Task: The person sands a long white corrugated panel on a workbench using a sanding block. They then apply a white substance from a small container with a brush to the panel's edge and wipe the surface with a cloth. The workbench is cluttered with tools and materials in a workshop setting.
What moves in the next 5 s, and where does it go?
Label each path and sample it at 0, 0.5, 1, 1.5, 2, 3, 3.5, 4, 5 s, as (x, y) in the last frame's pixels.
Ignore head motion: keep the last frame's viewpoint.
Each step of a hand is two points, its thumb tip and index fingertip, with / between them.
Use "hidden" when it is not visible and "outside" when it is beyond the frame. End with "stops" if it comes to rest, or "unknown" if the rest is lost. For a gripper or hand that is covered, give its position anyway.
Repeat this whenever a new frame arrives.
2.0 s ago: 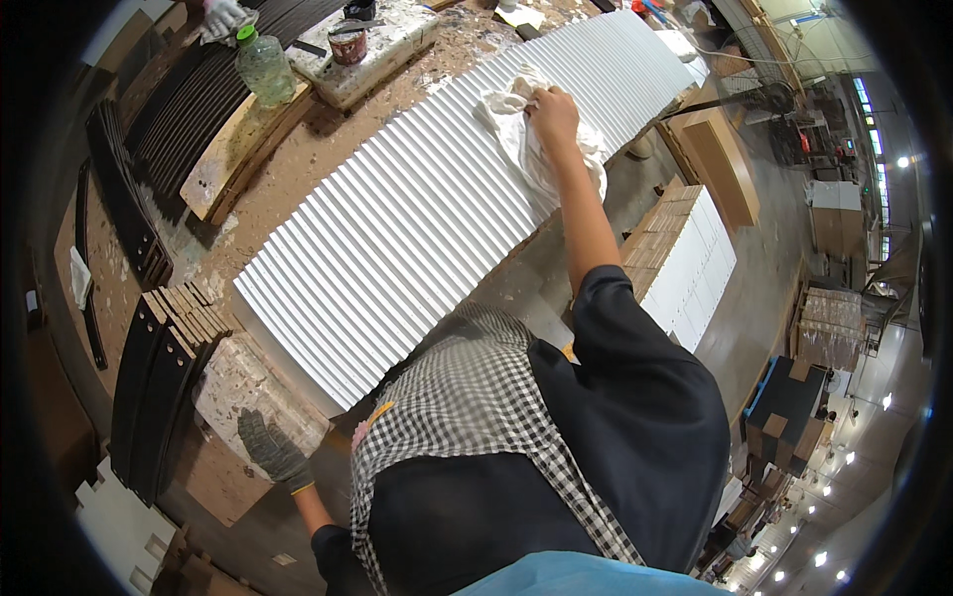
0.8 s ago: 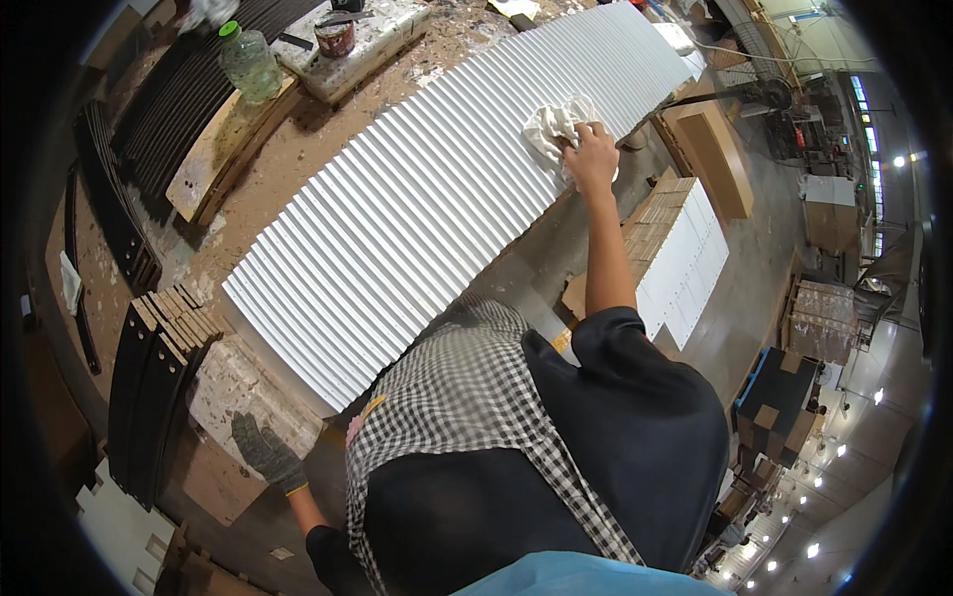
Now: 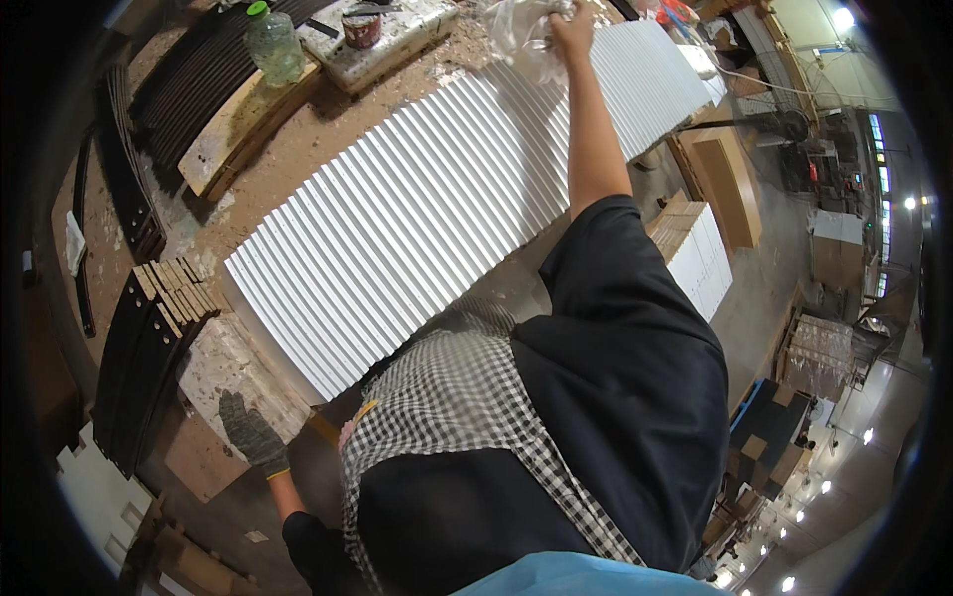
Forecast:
white cloth rag: (527, 36) (559, 111) (576, 153) (531, 71) (605, 175) (553, 103) (525, 57) (532, 97) (591, 169)
right hand: (521, 18)/(528, 11) (538, 108)/(526, 101) (571, 152)/(575, 140) (499, 51)/(501, 46) (587, 160)/(594, 151) (527, 101)/(530, 85) (481, 42)/(484, 35) (493, 78)/(496, 69) (578, 131)/(585, 119)

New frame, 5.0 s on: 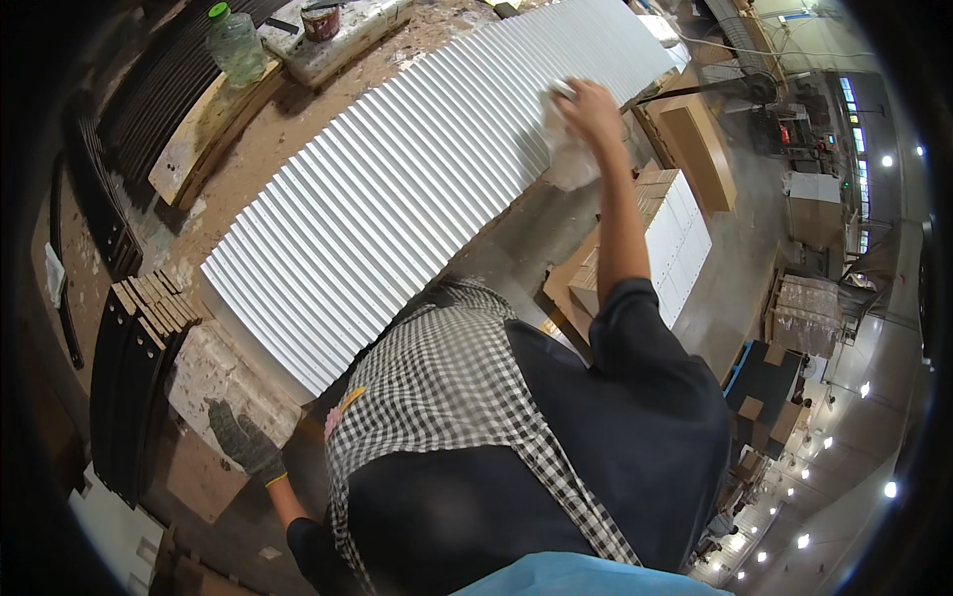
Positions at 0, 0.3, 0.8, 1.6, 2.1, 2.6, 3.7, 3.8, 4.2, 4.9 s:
white cloth rag: (570, 140) (572, 175) (551, 111) (530, 66) (606, 130) (473, 29) (602, 89) (580, 64) (593, 87) (603, 214)
right hand: (555, 103)/(562, 90) (538, 126)/(547, 115) (526, 109)/(546, 91) (509, 68)/(507, 53) (641, 106)/(648, 98) (472, 20)/(481, 21) (561, 59)/(581, 53) (536, 31)/(553, 25) (570, 74)/(567, 68) (619, 184)/(622, 182)

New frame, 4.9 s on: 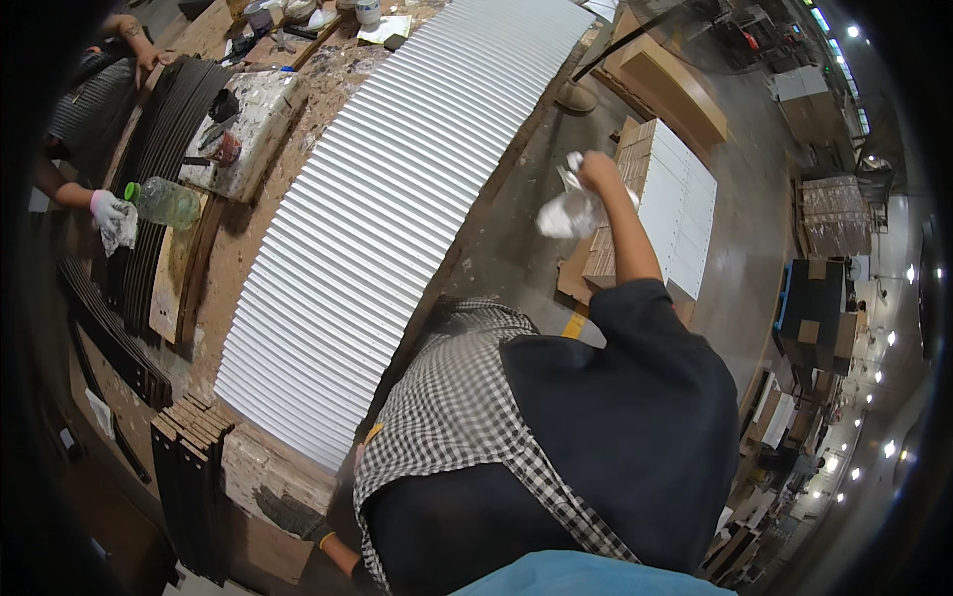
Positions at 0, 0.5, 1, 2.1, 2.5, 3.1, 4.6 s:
white cloth rag: (575, 206) (507, 54) (385, 45) (438, 42) (432, 4) (509, 44) (529, 12)
left hand: (276, 486)/(258, 482) (314, 321)/(288, 311) (397, 204)/(378, 189) (395, 116)/(362, 100) (392, 115)/(361, 102) (399, 113)/(369, 102) (388, 131)/(367, 112)
right hand: (579, 169)/(584, 165) (525, 51)/(540, 49) (378, 22)/(384, 27) (447, 43)/(456, 22) outside (511, 47)/(520, 30) (531, 25)/(535, 16)

